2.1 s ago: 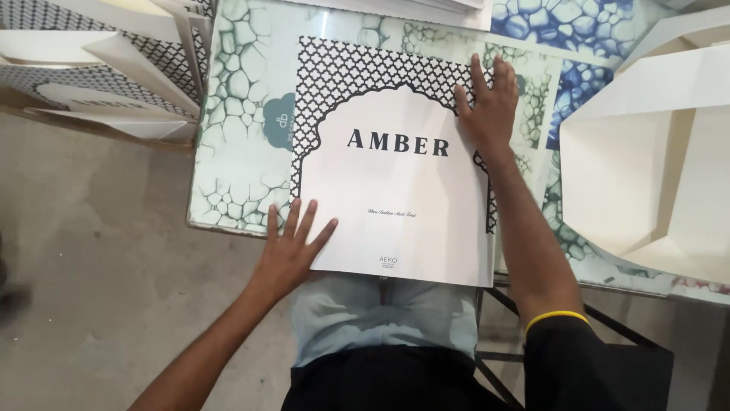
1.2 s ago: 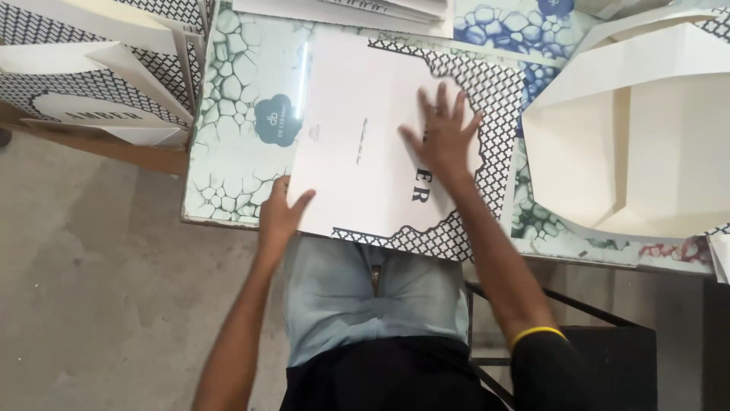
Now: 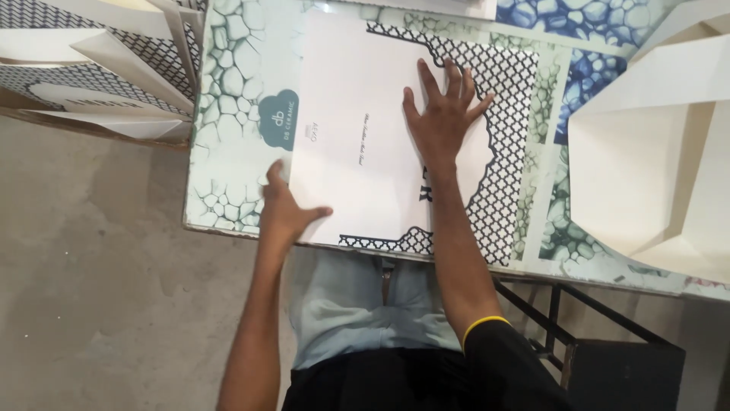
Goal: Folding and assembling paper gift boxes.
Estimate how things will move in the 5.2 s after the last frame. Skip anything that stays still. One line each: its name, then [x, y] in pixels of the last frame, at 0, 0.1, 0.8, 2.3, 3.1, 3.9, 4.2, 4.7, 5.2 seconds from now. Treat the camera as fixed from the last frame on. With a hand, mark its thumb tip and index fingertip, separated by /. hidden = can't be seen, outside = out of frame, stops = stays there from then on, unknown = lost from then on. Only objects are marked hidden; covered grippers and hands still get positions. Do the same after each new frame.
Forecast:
white AMBER paper bag with black lattice pattern: [411, 139] [409, 139] [405, 143] [410, 142] [414, 145] [447, 147] [455, 167] [443, 203] [428, 204]
left hand: [330, 212]/[273, 161] [330, 209]/[282, 163] [325, 211]/[307, 143] [399, 78]/[398, 63] [374, 146]/[378, 135] [461, 224]/[436, 158] [448, 248]/[415, 176] [408, 60]/[422, 27] [376, 147]/[422, 92]
right hand: [406, 95]/[420, 63] [404, 98]/[420, 64] [377, 186]/[408, 99] [400, 144]/[412, 62] [383, 227]/[401, 142] [440, 143]/[426, 125] [444, 54]/[447, 31] [426, 110]/[420, 99] [429, 122]/[415, 107]

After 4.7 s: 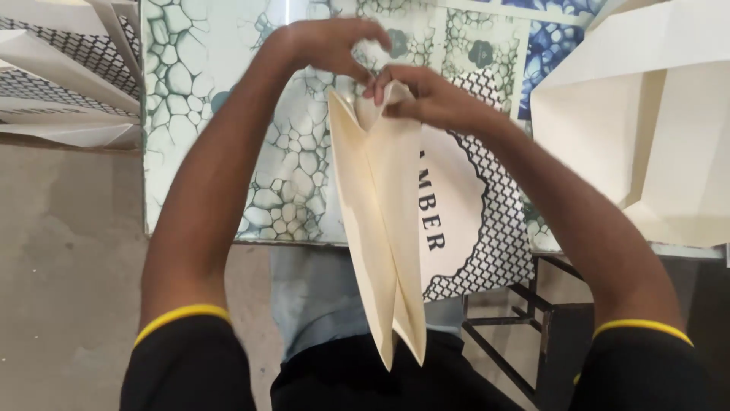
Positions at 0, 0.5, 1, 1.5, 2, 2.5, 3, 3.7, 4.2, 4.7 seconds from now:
white AMBER paper bag with black lattice pattern: [416, 205] [402, 207] [403, 212] [406, 217] [397, 208] [386, 193] [381, 191] [376, 176] [370, 159] [389, 143]
left hand: [366, 60]/[377, 23] [344, 151]/[387, 88] [362, 111]/[376, 77] [339, 124]/[336, 102] [339, 95]/[336, 73] [344, 158]/[359, 106] [325, 154]/[341, 98] [336, 130]/[337, 86] [331, 119]/[325, 78] [353, 237]/[361, 229]
right hand: [388, 113]/[381, 102] [393, 124]/[377, 110] [387, 123]/[385, 119] [377, 115]/[398, 102] [371, 97]/[386, 85] [357, 83]/[372, 64] [352, 86]/[362, 69] [362, 62]/[359, 65] [377, 91]/[387, 26] [439, 98]/[440, 79]

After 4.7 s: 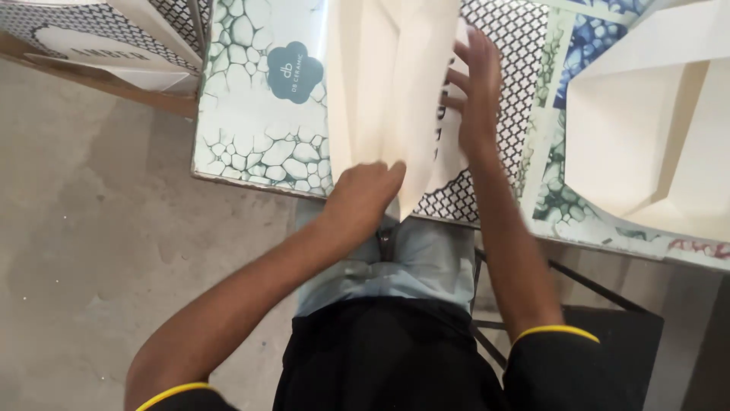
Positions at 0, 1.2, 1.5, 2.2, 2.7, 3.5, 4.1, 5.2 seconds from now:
left hand: [380, 189]/[388, 181] [385, 202]/[382, 187] [375, 187]/[373, 165] [361, 178]/[358, 177] [383, 182]/[372, 139] [414, 210]/[399, 188] [392, 209]/[392, 161] [377, 209]/[392, 181]
right hand: [472, 65]/[473, 52] [328, 214]/[350, 187] [329, 213]/[348, 186] [372, 200]/[377, 177] [397, 192]/[375, 185] [398, 200]/[420, 155] [396, 186]/[410, 147] [404, 188]/[412, 156]

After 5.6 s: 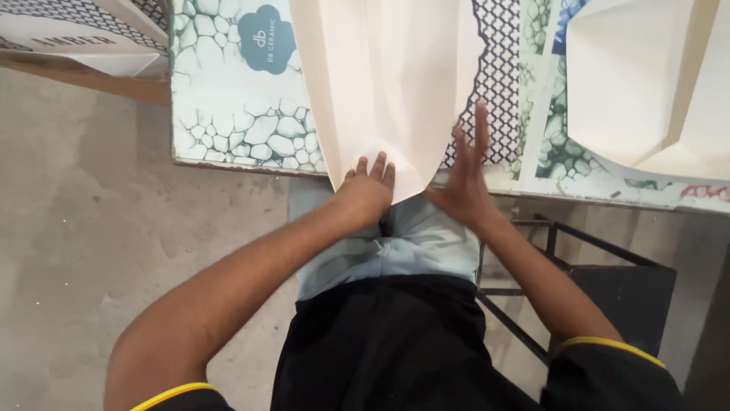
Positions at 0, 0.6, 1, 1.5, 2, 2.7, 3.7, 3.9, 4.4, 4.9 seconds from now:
white AMBER paper bag with black lattice pattern: [405, 80] [424, 90] [425, 88] [420, 83] [419, 89] [424, 90] [432, 75] [430, 78] [436, 74] [437, 78]
left hand: [377, 195]/[387, 163] [355, 208]/[352, 203] [358, 210]/[355, 208] [360, 196]/[367, 176] [367, 189]/[378, 152] [376, 197]/[385, 158] [339, 152]/[352, 155] [351, 155]/[356, 138] [401, 133]/[411, 96] [394, 123]/[397, 84]
right hand: [402, 181]/[438, 130] [414, 188]/[413, 182] [412, 189]/[404, 171] [411, 191]/[403, 176] [408, 191]/[407, 184] [411, 193]/[411, 187] [427, 177]/[409, 173] [422, 174]/[418, 154] [411, 125]/[420, 112] [404, 128]/[421, 94]

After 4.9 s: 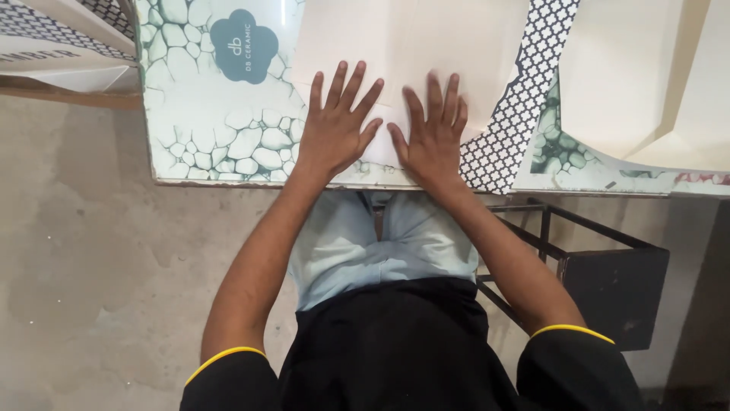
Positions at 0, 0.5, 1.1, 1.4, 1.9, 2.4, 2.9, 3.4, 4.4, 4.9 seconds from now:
white AMBER paper bag with black lattice pattern: [422, 71] [418, 70] [410, 70] [405, 74] [405, 75] [410, 76] [408, 62] [401, 111] [404, 124] [400, 122]
left hand: [379, 120]/[380, 79] [310, 143]/[334, 114] [325, 173]/[338, 151] [342, 169]/[335, 155] [333, 168]/[334, 156] [354, 149]/[352, 133] [389, 112]/[376, 71] [382, 173]/[372, 134] [405, 37]/[413, 12] [350, 39]/outside
right hand: [390, 125]/[406, 88] [387, 127]/[401, 80] [384, 131]/[394, 84] [383, 132]/[393, 83] [382, 132]/[392, 84] [378, 127]/[397, 79] [387, 129]/[392, 84] outside [426, 9]/[419, 1] [416, 47]/outside

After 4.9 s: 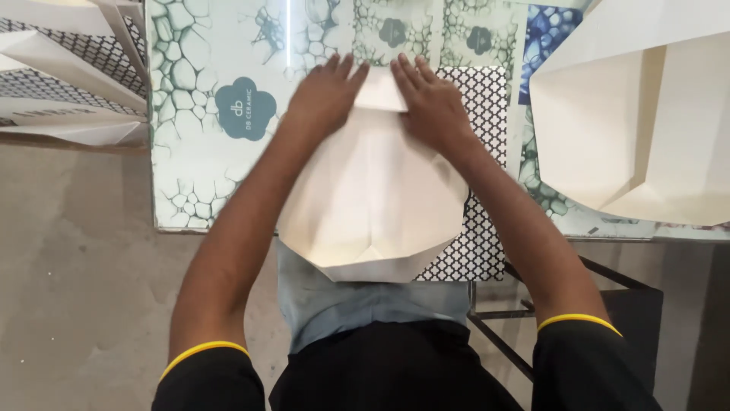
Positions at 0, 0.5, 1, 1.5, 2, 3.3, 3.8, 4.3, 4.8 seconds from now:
white AMBER paper bag with black lattice pattern: [394, 174] [389, 175] [388, 176] [395, 165] [399, 159] [406, 144] [436, 140] stops
left hand: [347, 103]/[362, 62] [364, 119]/[364, 67] [314, 118]/[299, 74] [320, 245]/[290, 235] [332, 241]/[311, 234] [339, 226]/[317, 223] [363, 205]/[370, 164] [406, 204]/[399, 167] [417, 202]/[409, 161]
right hand: [406, 107]/[397, 64] [383, 133]/[395, 68] [408, 139]/[424, 84] [376, 93]/[372, 51] [345, 94]/[350, 54] [354, 73]/[356, 42] [380, 39]/[372, 35] [359, 42]/[354, 13] [356, 45]/[355, 17]

